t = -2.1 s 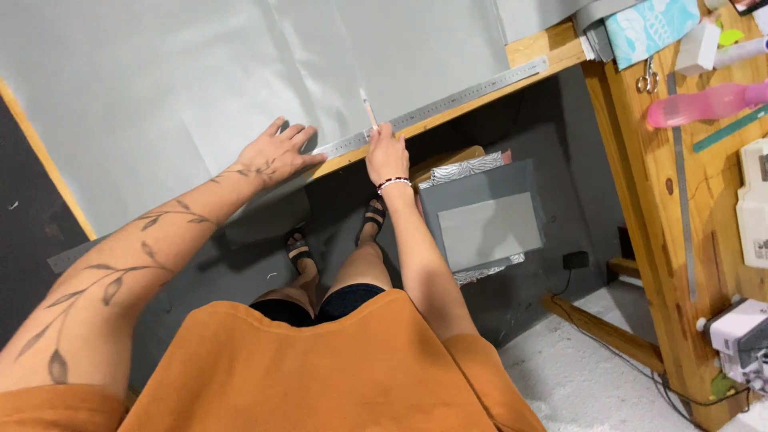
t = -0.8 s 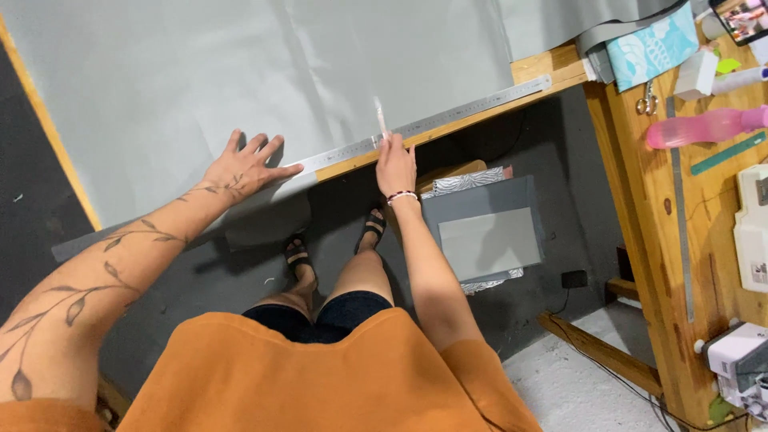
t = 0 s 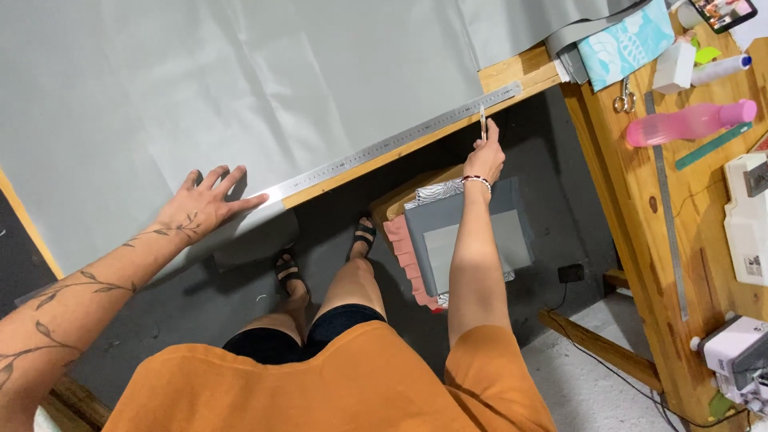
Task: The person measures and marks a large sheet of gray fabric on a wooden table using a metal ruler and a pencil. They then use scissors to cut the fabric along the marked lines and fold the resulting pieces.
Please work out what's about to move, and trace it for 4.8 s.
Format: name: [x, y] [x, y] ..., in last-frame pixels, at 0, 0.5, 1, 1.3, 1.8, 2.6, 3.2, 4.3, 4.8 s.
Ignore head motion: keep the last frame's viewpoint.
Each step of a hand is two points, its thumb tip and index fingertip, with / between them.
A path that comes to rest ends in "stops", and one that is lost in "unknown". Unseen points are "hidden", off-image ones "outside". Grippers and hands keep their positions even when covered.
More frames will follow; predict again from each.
long metal ruler: [290, 186] [290, 187] [286, 187] [286, 188] [284, 189] [279, 192] [277, 193] [280, 194] [267, 198]
orange pencil with clear cap: [484, 126] [460, 135] [450, 140] [426, 150] [410, 161] [370, 179] [339, 193] [297, 215] [278, 220]
left hand: [230, 208]/[260, 201] [230, 208]/[262, 200] [232, 210]/[260, 200] [234, 209]/[261, 200] [230, 209]/[262, 200] [231, 209]/[263, 200] [237, 207]/[265, 198] [213, 217]/[247, 185] [209, 225]/[198, 196]
right hand: [484, 143]/[488, 121] [464, 157]/[458, 132] [454, 164]/[448, 137] [433, 175]/[424, 150] [418, 187]/[407, 159] [385, 203]/[368, 177] [357, 213]/[338, 191] [314, 232]/[290, 211] [297, 239]/[272, 218]

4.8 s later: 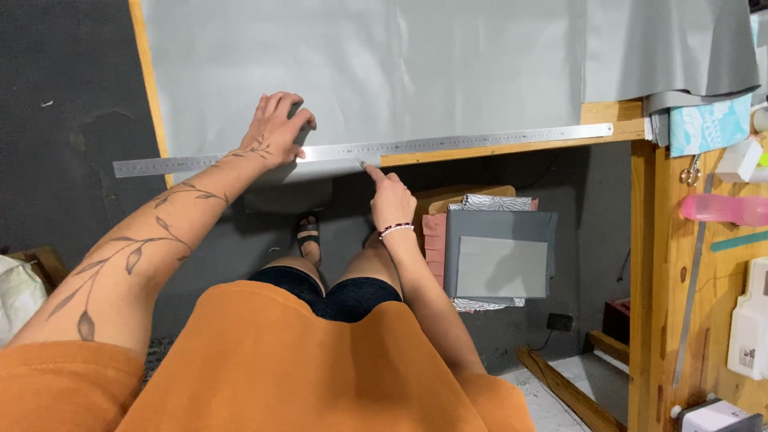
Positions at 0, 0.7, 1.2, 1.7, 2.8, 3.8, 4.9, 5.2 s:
orange pencil with clear cap: [373, 172] [352, 175] [418, 163] [403, 163] [374, 164] [329, 168] [335, 171] [336, 173]
left hand: [304, 156]/[307, 125] [322, 149]/[351, 149] [300, 138]/[360, 144] [300, 159]/[355, 147] [300, 157]/[353, 147] [305, 152]/[354, 147] [309, 151]/[354, 147] [302, 155]/[354, 146]
right hand: [384, 195]/[367, 168] [364, 192]/[345, 170] [408, 159]/[411, 161] [389, 156]/[396, 157] [362, 161]/[366, 162] [316, 164]/[318, 161] [321, 168]/[323, 167] [323, 168]/[324, 170]

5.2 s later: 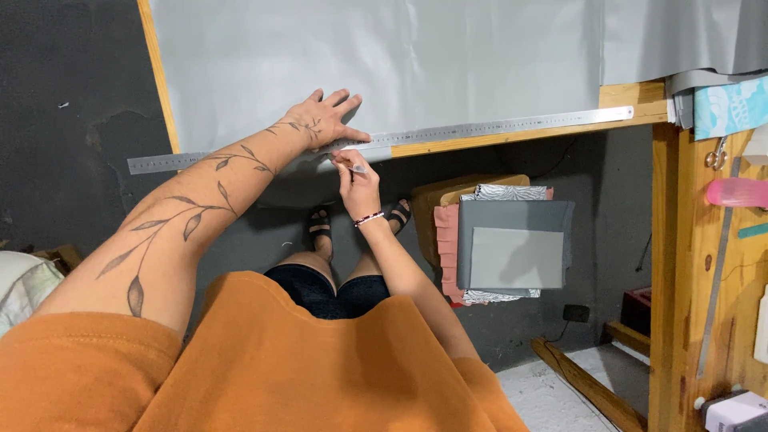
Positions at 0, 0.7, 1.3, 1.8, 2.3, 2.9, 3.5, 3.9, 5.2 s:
orange pencil with clear cap: [348, 164] [346, 164] [344, 165] [336, 162] [349, 161] [455, 191] [449, 197] [440, 174] [440, 200]
left hand: [313, 148]/[365, 137] [311, 149]/[365, 137] [311, 149]/[364, 137] [318, 144]/[365, 139] [315, 148]/[365, 138] [314, 148]/[365, 135] [297, 147]/[303, 139] [335, 207]/[335, 205] [334, 214]/[336, 212]
right hand: [335, 160]/[336, 161] [335, 160]/[335, 161] [333, 161]/[332, 161] [322, 159]/[324, 157] [337, 156]/[336, 153] [459, 186]/[458, 186] [448, 192]/[444, 192] [428, 190]/[417, 187] [434, 212]/[425, 208]

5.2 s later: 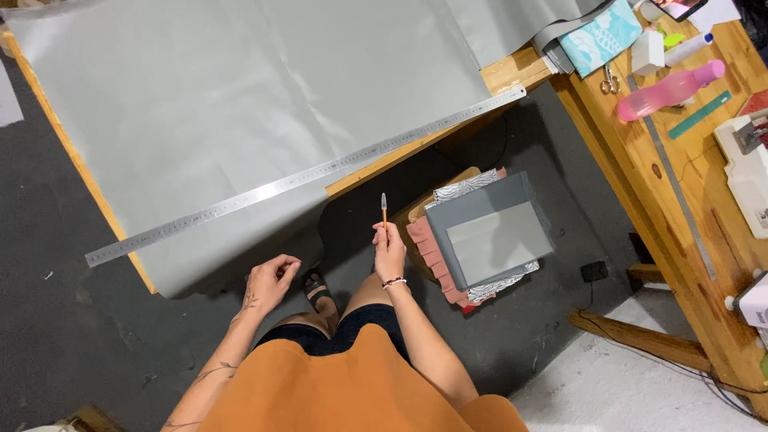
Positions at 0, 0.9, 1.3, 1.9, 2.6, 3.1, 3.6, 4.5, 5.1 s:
long metal ruler: [322, 170] [322, 170] [313, 176] [306, 187] [323, 185] [329, 184] [326, 184] stops
orange pencil with clear cap: [384, 216] [379, 206] [433, 147] [496, 97] [489, 101] [494, 99] stops
left hand: [295, 266]/[298, 264] [272, 248]/[271, 243] [242, 221]/[207, 200] [242, 234]/[215, 222] [235, 245]/[207, 237] [232, 246]/[208, 239] [235, 245]/[209, 238] [238, 242]/[216, 238] [238, 243]/[216, 239]
right hand: [383, 229]/[375, 228] [376, 212]/[372, 213] [430, 156]/[427, 148] [496, 107]/[497, 90] stops

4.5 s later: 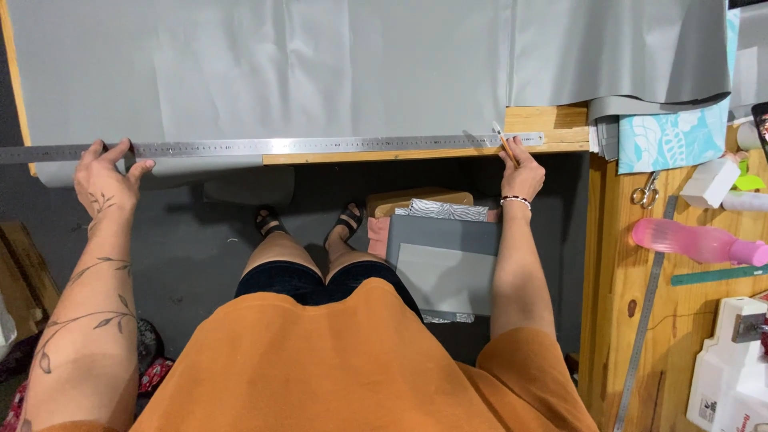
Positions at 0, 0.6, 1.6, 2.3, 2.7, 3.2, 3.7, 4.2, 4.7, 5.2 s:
long metal ruler: [264, 146] [265, 147] [272, 149] [273, 151] [267, 150] [268, 149] [272, 150] [264, 151] [263, 151] [248, 149]
orange pencil with clear cap: [504, 142] [505, 144] [509, 148] [508, 149] [507, 147] [507, 145] [513, 138] [296, 152] [219, 128] [216, 126]
left hand: [148, 159]/[125, 144] [148, 161]/[126, 145] [151, 164]/[129, 144] [152, 165]/[132, 146] [152, 155]/[135, 148] [154, 149]/[129, 146] [174, 148]/[201, 141] [166, 140]/[201, 150] [148, 145]/[172, 157] [74, 133]/[139, 153]
right hand: [504, 152]/[509, 140] [505, 153]/[509, 139] [503, 155]/[512, 140] [502, 156]/[513, 141] [505, 156]/[510, 141] [505, 156]/[510, 141] [507, 152]/[514, 140] [288, 146]/[272, 157] [211, 147]/[230, 161] [204, 144]/[220, 152]

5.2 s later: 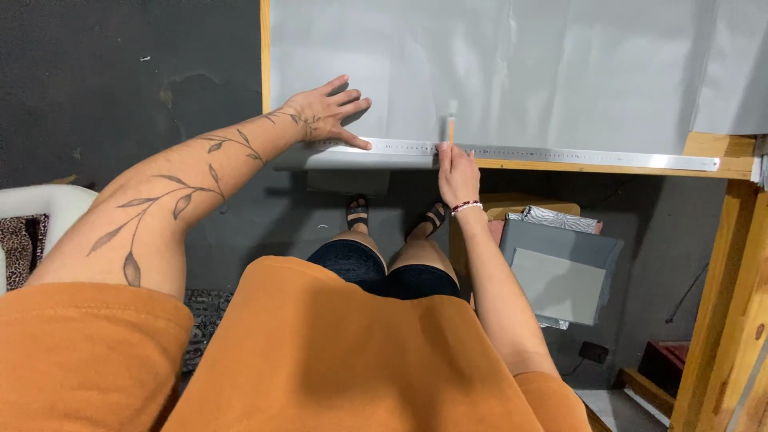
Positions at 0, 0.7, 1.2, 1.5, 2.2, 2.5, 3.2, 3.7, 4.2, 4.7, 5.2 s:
long metal ruler: [456, 150] [450, 152] [451, 152] [457, 153] [462, 159] [467, 162] [461, 153] [453, 150] [417, 97] [441, 84] [441, 84]
orange pencil with clear cap: [450, 127] [434, 164] [426, 163] [389, 167] [306, 175] [296, 175] [469, 159] [547, 155] [544, 99] [613, 41] [674, 65]
left hand: [322, 123]/[375, 146] [311, 126]/[373, 145] [323, 133]/[369, 150] [322, 133]/[369, 149] [304, 138]/[369, 148] [301, 142]/[370, 146] [318, 95]/[373, 76] [401, 138]/[403, 123] [400, 88]/[397, 68] [517, 150]/[519, 131] [518, 163]/[520, 153]
right hand: [445, 144]/[435, 151] [417, 156]/[423, 157] [409, 156]/[415, 158] [373, 159]/[376, 158] [295, 164]/[292, 164] [282, 164]/[277, 157] [454, 148]/[457, 149] [542, 159]/[551, 149] [551, 109]/[554, 99] [616, 63]/[616, 56] outside

